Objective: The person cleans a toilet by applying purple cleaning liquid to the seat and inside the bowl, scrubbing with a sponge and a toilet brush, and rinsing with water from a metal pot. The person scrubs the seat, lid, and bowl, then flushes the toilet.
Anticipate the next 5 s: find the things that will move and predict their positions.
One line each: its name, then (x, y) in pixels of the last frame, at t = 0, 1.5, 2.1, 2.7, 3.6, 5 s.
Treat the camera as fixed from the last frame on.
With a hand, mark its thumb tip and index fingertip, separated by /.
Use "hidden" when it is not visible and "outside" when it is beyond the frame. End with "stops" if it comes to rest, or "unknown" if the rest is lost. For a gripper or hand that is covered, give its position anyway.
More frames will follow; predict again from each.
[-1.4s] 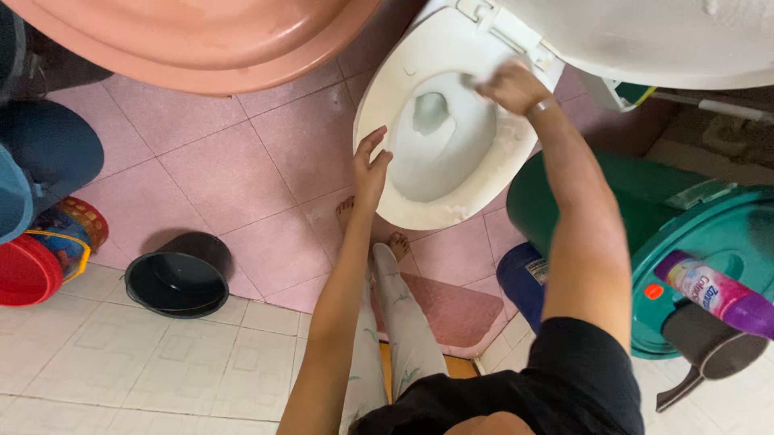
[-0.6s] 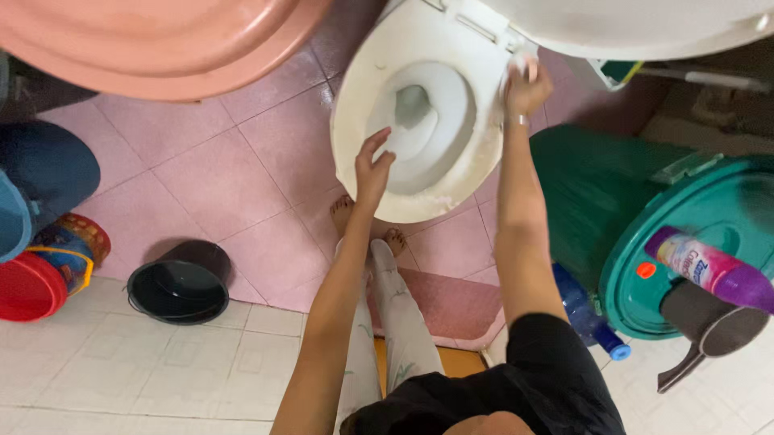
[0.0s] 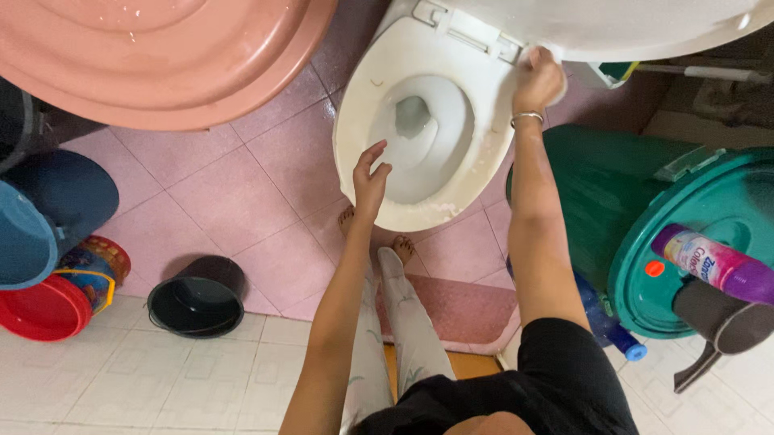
pink and white soapy sponge: (539, 58) (596, 75) (500, 91) (478, 136) (453, 193) (491, 157)
left hand: (386, 170)/(383, 146) (394, 181)/(392, 158) (392, 190)/(391, 167) (401, 196)/(401, 175) (407, 216)/(406, 197) (394, 228)/(394, 209)
right hand: (523, 66)/(531, 53) (582, 72)/(598, 56) (495, 107)/(498, 92) (460, 133)/(460, 132) (452, 194)/(452, 180) (478, 165)/(491, 154)

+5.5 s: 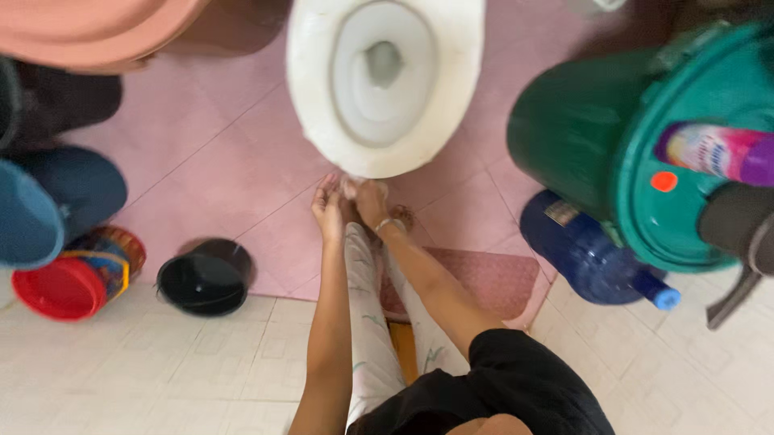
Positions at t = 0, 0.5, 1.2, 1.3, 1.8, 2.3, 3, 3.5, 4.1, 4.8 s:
pink and white soapy sponge: (352, 186) (342, 154) (419, 130) (391, 140) (472, 19) (453, 36) outside (303, 79) (328, 119) (367, 164)
left hand: (335, 191)/(330, 174) (312, 221)/(309, 212) (318, 194)/(312, 180) (320, 192)/(314, 177) (326, 189)/(319, 174) (326, 182)/(321, 166) (318, 165)/(315, 152) (313, 170)/(307, 155) (301, 184)/(296, 173) (313, 192)/(306, 178)
right hand: (360, 193)/(349, 182) (342, 161)/(337, 144) (407, 142)/(408, 128) (392, 138)/(391, 125) (458, 36)/(455, 35) (454, 41)/(442, 35) outside (312, 71)/(305, 66) (328, 132)/(318, 124) (368, 166)/(359, 168)

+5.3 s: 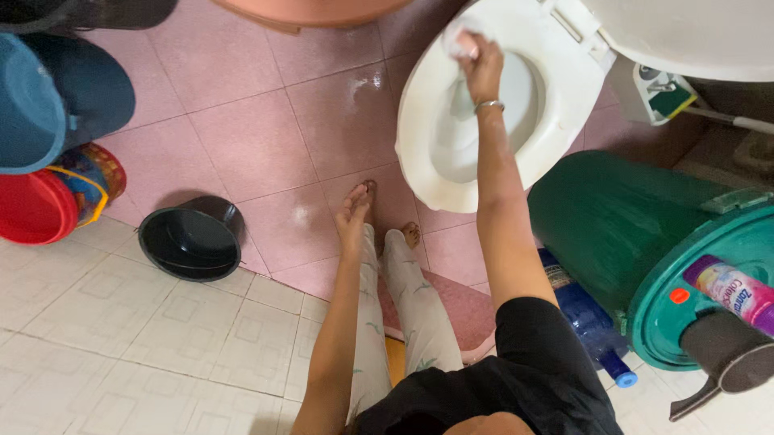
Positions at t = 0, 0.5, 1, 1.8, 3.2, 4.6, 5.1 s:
pink and white soapy sponge: (462, 41) (544, 59) (497, 175) (647, 142) outside outside outside
purple cleaner bottle: (733, 291) (733, 291) (733, 291) (733, 291) (733, 291) (733, 291) (682, 293)
cream toilet seat: (493, 103) (493, 103) (493, 103) (493, 103) (493, 103) (619, 67) (645, 25)
left hand: (365, 206)/(362, 189) (376, 204)/(373, 186) (392, 201)/(393, 184) (396, 184)/(397, 166) (359, 171)/(357, 182) (563, 7)/(557, 21) outside
right hand: (459, 59)/(467, 36) (536, 68)/(554, 48) (520, 172)/(509, 165) (684, 179)/(668, 172) outside (592, 268)/(612, 269) (644, 253)/(665, 299)

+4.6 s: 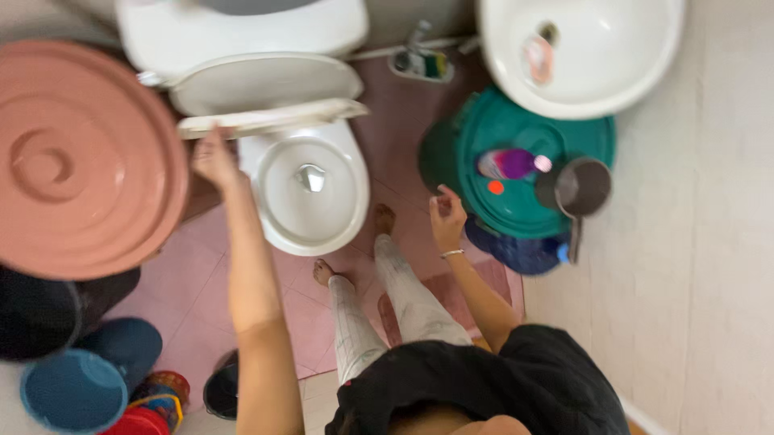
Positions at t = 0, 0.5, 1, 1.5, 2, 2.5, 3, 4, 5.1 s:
purple cleaner bottle: (510, 163) (502, 161) (450, 144) (326, 186) (318, 200) (372, 180) (347, 142) (374, 126) (531, 14)
cream toilet seat: (272, 118) (255, 96) (253, 90) stops
left hand: (217, 126)/(223, 133) (177, 87)/(185, 90) (189, 151)/(183, 144) (243, 298)/(236, 294) (236, 310)/(229, 304) (247, 289)/(242, 285) (278, 237)/(275, 232) (281, 197)/(278, 189) (495, 29)/(497, 16)
right hand: (436, 200)/(448, 189) (478, 153)/(527, 165) (435, 152)/(465, 128) (336, 204)/(339, 174) (329, 206)/(317, 190) (368, 178)/(362, 168) (345, 140)/(337, 127) (355, 137)/(386, 111) (508, 17)/(545, 6)

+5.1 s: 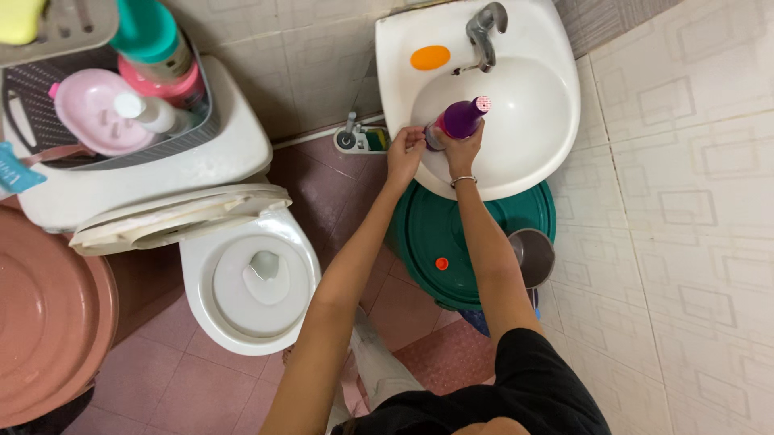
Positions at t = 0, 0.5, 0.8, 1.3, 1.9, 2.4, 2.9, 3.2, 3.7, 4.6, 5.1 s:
purple cleaner bottle: (456, 122) (462, 122) (451, 145) stops
toilet brush with gray head: (350, 128) (350, 128) (350, 128) (352, 140) (355, 152) (353, 162) (316, 273) (257, 339) (249, 372) (337, 349) (397, 322)
left hand: (422, 141)/(422, 130) (425, 135)/(424, 123) (395, 157)/(394, 147) (333, 166)/(331, 163) (342, 173)/(338, 168) (343, 205)/(338, 199) (274, 296)/(267, 289) (229, 362)/(223, 355) (216, 397)/(211, 393) (395, 298)/(396, 287) (504, 254)/(483, 253)
right hand: (433, 128)/(468, 113) (447, 130)/(478, 118) (411, 198)/(418, 193) (345, 153)/(348, 130) (366, 150)/(371, 145) (362, 159)/(365, 158) (330, 257)/(339, 247) (274, 324)/(288, 308) (257, 367)/(274, 348) (353, 342)/(361, 330) (413, 319)/(420, 313)

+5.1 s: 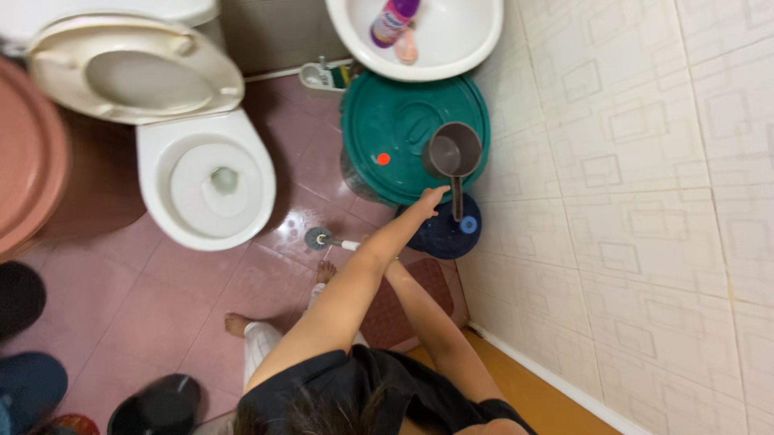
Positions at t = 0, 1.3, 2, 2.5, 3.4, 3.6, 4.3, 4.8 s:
toilet brush with gray head: (342, 243) (332, 255) (147, 270) (79, 290) (89, 295) (93, 295) (79, 293) (151, 246)
dark gray long-handled water dipper: (452, 150) (193, 222) (102, 392) (33, 413) (87, 393) (94, 392) outside (43, 329)
left hand: (453, 182)/(437, 187) (220, 243)/(236, 249) (110, 384)/(133, 380) (47, 395)/(60, 392) (105, 379)/(106, 386) (107, 379)/(112, 385) (29, 427)/(50, 428) (79, 341)/(87, 347)
right hand: (359, 242)/(369, 239) (366, 281)/(365, 282) (191, 291)/(191, 285) (90, 291)/(89, 295) (97, 296)/(97, 301) (99, 295)/(101, 300) (93, 297)/(107, 298) (169, 261)/(174, 268)

